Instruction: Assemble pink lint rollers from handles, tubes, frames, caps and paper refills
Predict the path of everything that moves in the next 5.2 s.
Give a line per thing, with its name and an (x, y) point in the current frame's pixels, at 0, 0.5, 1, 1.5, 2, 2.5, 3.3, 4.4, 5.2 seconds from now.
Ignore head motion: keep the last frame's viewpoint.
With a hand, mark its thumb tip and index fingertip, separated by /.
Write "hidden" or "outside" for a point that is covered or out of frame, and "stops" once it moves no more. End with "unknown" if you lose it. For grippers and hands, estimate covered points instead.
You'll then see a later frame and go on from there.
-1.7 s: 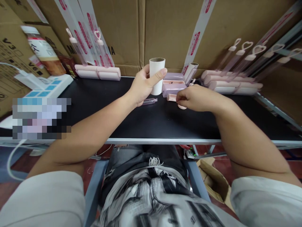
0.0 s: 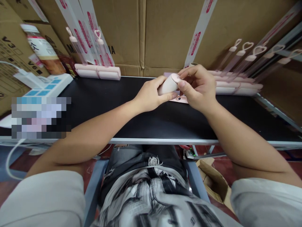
white paper refill roll: (168, 85) (165, 83) (159, 80) (156, 79) (162, 86) (165, 89) (165, 90) (170, 97) (176, 96)
pink roller frame: (181, 99) (181, 99) (172, 98) (181, 112) (171, 101) (172, 100) (173, 97) (177, 103) (180, 99)
left hand: (182, 96)/(173, 85) (179, 89)/(171, 72) (166, 75)/(161, 62) (161, 69)/(155, 63) (169, 78)/(164, 71) (174, 83)/(168, 73) (174, 82)/(170, 75) (179, 98)/(175, 81) (179, 103)/(180, 79)
right hand: (178, 84)/(175, 78) (178, 87)/(180, 70) (173, 100)/(167, 94) (169, 103)/(167, 102) (172, 94)/(176, 86) (169, 88)/(174, 90) (173, 74)/(174, 87) (187, 70)/(179, 87) (194, 81)/(179, 87)

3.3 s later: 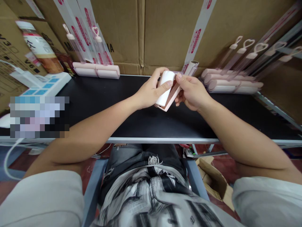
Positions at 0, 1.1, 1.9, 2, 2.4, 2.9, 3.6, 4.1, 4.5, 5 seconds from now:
white paper refill roll: (165, 88) (170, 95) (175, 94) (175, 94) (174, 97) (158, 81) (145, 69) (149, 75) (152, 76) (156, 81)
pink roller frame: (173, 96) (176, 101) (180, 98) (180, 98) (178, 100) (166, 85) (154, 70) (158, 75) (162, 78) (164, 84)
translucent handle with heart loop: (137, 101) (137, 101) (137, 101) (137, 101) (137, 101) (141, 101) (145, 101) (164, 87) (173, 92) (175, 97)
left hand: (174, 81)/(170, 73) (178, 96)/(174, 79) (178, 101)/(180, 77) (178, 101)/(180, 77) (178, 103)/(180, 78) (165, 77)/(160, 64) (152, 56)/(150, 61) (156, 61)/(157, 67) (162, 65)/(159, 67) (169, 74)/(163, 69)
right hand: (172, 72)/(174, 85) (186, 68)/(178, 85) (194, 79)/(178, 85) (193, 79)/(178, 84) (191, 78)/(175, 86) (182, 80)/(170, 69) (153, 107)/(149, 101) (165, 86)/(165, 86) (171, 87)/(167, 89) (165, 92)/(169, 90)

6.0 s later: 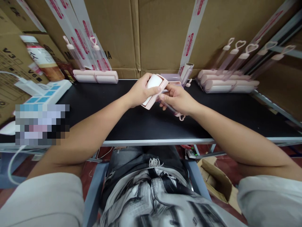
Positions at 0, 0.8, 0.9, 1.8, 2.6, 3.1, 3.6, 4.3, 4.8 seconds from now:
white paper refill roll: (152, 87) (146, 82) (146, 81) (150, 87) (150, 89) (173, 63) (158, 77) (160, 76) (163, 74)
pink roller frame: (158, 94) (154, 85) (154, 84) (155, 93) (156, 95) (176, 76) (164, 87) (164, 85) (166, 82)
translucent handle with heart loop: (172, 108) (176, 101) (168, 97) (163, 103) (169, 108) (174, 99) (171, 104) (173, 105) (174, 102)
translucent purple roller cover: (163, 93) (163, 93) hidden hidden hidden hidden hidden (160, 75) (163, 73)
left hand: (164, 90)/(157, 80) (155, 77)/(152, 72) (155, 76)/(152, 71) (162, 90)/(156, 80) (159, 81)/(157, 81) unknown
right hand: (156, 98)/(156, 91) (169, 95)/(173, 83) (162, 98)/(164, 91) (152, 101)/(158, 105) (151, 103)/(157, 98) (169, 82)/(172, 86) (159, 95)/(164, 95) (158, 91)/(163, 92) (163, 80)/(168, 88)

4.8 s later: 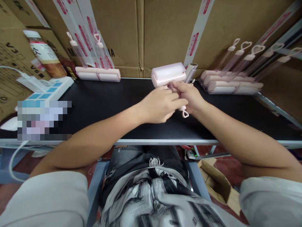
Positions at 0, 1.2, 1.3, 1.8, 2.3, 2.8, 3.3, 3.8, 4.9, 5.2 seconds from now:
white paper refill roll: (168, 73) (85, 82) (87, 83) (84, 81) (82, 79) stops
pink roller frame: (170, 81) (84, 77) (86, 79) (84, 77) (81, 74) stops
translucent handle with heart loop: (179, 101) (62, 50) (62, 56) (64, 55) (66, 53) (69, 57) stops
translucent purple roller cover: (168, 72) (86, 84) (88, 85) (85, 83) (82, 81) stops
translucent purple handle tube: (190, 74) (190, 74) (190, 74) (190, 74) (190, 74) (189, 74) (166, 87) (150, 93) (150, 97) (152, 99)
pink heart loop cap: (192, 84) (192, 84) (192, 84) (192, 84) (192, 84) (192, 84) (192, 84) (192, 84) (161, 97) (161, 100)
left hand: (171, 105)/(181, 102) (68, 47)/(56, 42) (63, 56)/(51, 48) unknown
right hand: (167, 79)/(171, 87) (161, 86)/(159, 93) (161, 87)/(158, 93) (162, 93)/(158, 96) (190, 63)/(191, 65) (193, 69)/(194, 71) (155, 78)/(157, 87) (195, 74)/(194, 75) (159, 100)/(163, 101) (155, 106)/(162, 108)

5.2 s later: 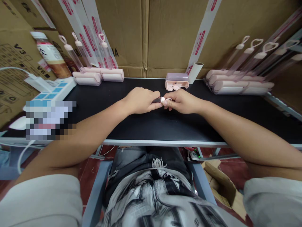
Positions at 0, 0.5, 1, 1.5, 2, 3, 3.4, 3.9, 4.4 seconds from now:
translucent purple handle tube: (156, 100) (156, 106) (156, 107) (155, 101) (148, 78) (146, 99) hidden hidden hidden
pink heart loop cap: (166, 100) (161, 106) (161, 106) (162, 101) (159, 96) hidden hidden hidden hidden
white paper refill roll: (194, 73) (194, 73) (194, 73) (194, 73) (194, 73) (196, 75) (187, 70) (155, 84) (151, 84)
round pink end cap: (176, 87) (176, 87) (176, 87) (176, 87) (176, 87) (176, 87) (176, 87) (177, 87) (179, 93)
left hand: (161, 105)/(154, 100) (157, 110)/(152, 105) (157, 111)/(153, 106) (160, 107)/(155, 103) (153, 70)/(146, 73) (150, 104)/(149, 99) (156, 98)/(159, 80) (161, 94)/(156, 75) (158, 93)/(153, 78)
right hand: (160, 107)/(166, 108) (159, 109)/(167, 112) (159, 110)/(167, 111) (160, 101)/(166, 107) (163, 99)/(160, 99) (199, 75)/(198, 73) (202, 62)/(203, 69) (176, 87)/(173, 85) (175, 96)/(175, 89)

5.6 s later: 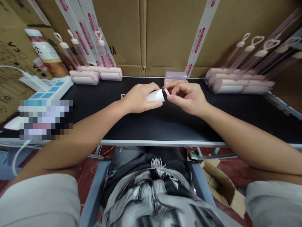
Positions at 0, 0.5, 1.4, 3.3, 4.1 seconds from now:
white paper refill roll: (154, 96) (155, 96) (151, 85) (153, 79) (163, 94)
round pink end cap: (167, 93) (165, 93) (157, 80) hidden hidden
round pink end cap: (169, 87) (169, 87) (169, 87) (174, 83) (172, 84)
left hand: (160, 104)/(159, 94) (162, 103)/(160, 93) (160, 92)/(157, 74) (150, 60)/(154, 75) (174, 105)/(162, 101)
right hand: (166, 99)/(174, 100) (163, 101)/(167, 100) (170, 91)/(171, 88) (169, 91)/(167, 79) (173, 99)/(171, 84)

